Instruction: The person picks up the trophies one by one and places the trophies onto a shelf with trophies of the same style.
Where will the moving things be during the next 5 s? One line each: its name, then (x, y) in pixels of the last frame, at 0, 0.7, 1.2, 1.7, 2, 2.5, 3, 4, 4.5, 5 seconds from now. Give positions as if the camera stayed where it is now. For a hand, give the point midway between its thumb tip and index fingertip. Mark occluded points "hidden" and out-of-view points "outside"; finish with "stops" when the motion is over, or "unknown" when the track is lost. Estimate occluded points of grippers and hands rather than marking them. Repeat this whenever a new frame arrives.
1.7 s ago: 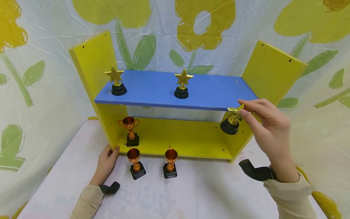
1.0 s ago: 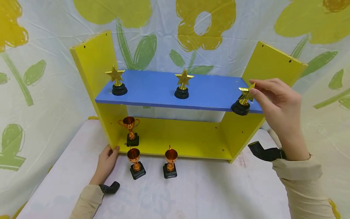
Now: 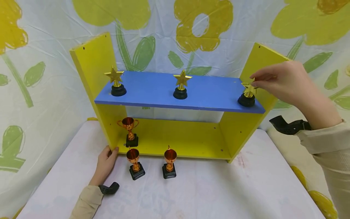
right hand: (258, 82) (264, 81) (266, 81) (260, 76) (262, 71) (260, 78) unknown

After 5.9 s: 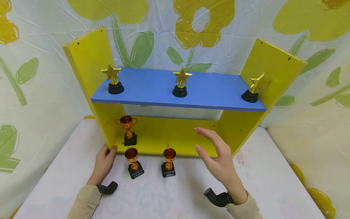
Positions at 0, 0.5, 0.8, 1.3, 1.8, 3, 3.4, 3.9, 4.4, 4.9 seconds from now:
bronze cup trophy: (169, 162) (169, 162) (169, 162) (169, 162) (169, 162) (169, 161) (169, 161) (170, 159) (170, 156) (171, 151)
right hand: (203, 139) (187, 143) (184, 146) (175, 153) (175, 153) (173, 154) (174, 153) (176, 150) (175, 147) (177, 141)

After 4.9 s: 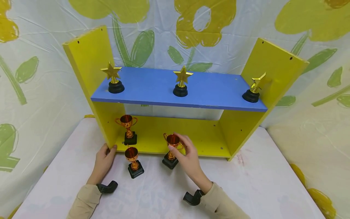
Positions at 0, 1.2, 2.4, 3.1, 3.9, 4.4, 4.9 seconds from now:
bronze cup trophy: (172, 151) (171, 142) (171, 140) stops
right hand: (177, 140) (177, 133) (176, 131) (175, 132) (175, 130) (175, 133) (174, 142)

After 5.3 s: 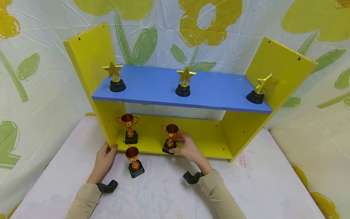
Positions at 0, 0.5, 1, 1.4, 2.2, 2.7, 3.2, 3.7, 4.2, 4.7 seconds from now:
right hand: (176, 143) (176, 144) (176, 143) (176, 143) (177, 143) (177, 141) (177, 142) (177, 142) (179, 136) (183, 130)

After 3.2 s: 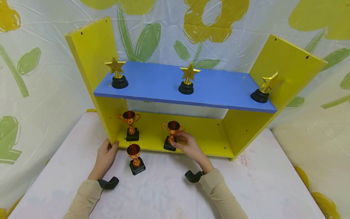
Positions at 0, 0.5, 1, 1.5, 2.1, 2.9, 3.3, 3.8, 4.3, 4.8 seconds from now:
right hand: (178, 140) (179, 140) (181, 134) (186, 128) (178, 133) (157, 140) (147, 144) (138, 145) (138, 146) (136, 149)

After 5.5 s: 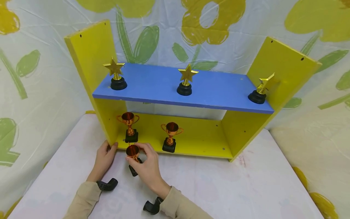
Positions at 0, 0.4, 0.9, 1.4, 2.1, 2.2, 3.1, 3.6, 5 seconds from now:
bronze cup trophy: (134, 159) (137, 157) (145, 151) (157, 149) (168, 148) (169, 148) (182, 143) (195, 140) (214, 137)
right hand: (135, 151) (138, 148) (147, 142) (159, 141) (171, 140) (172, 139) (186, 135) (201, 132) (220, 128)

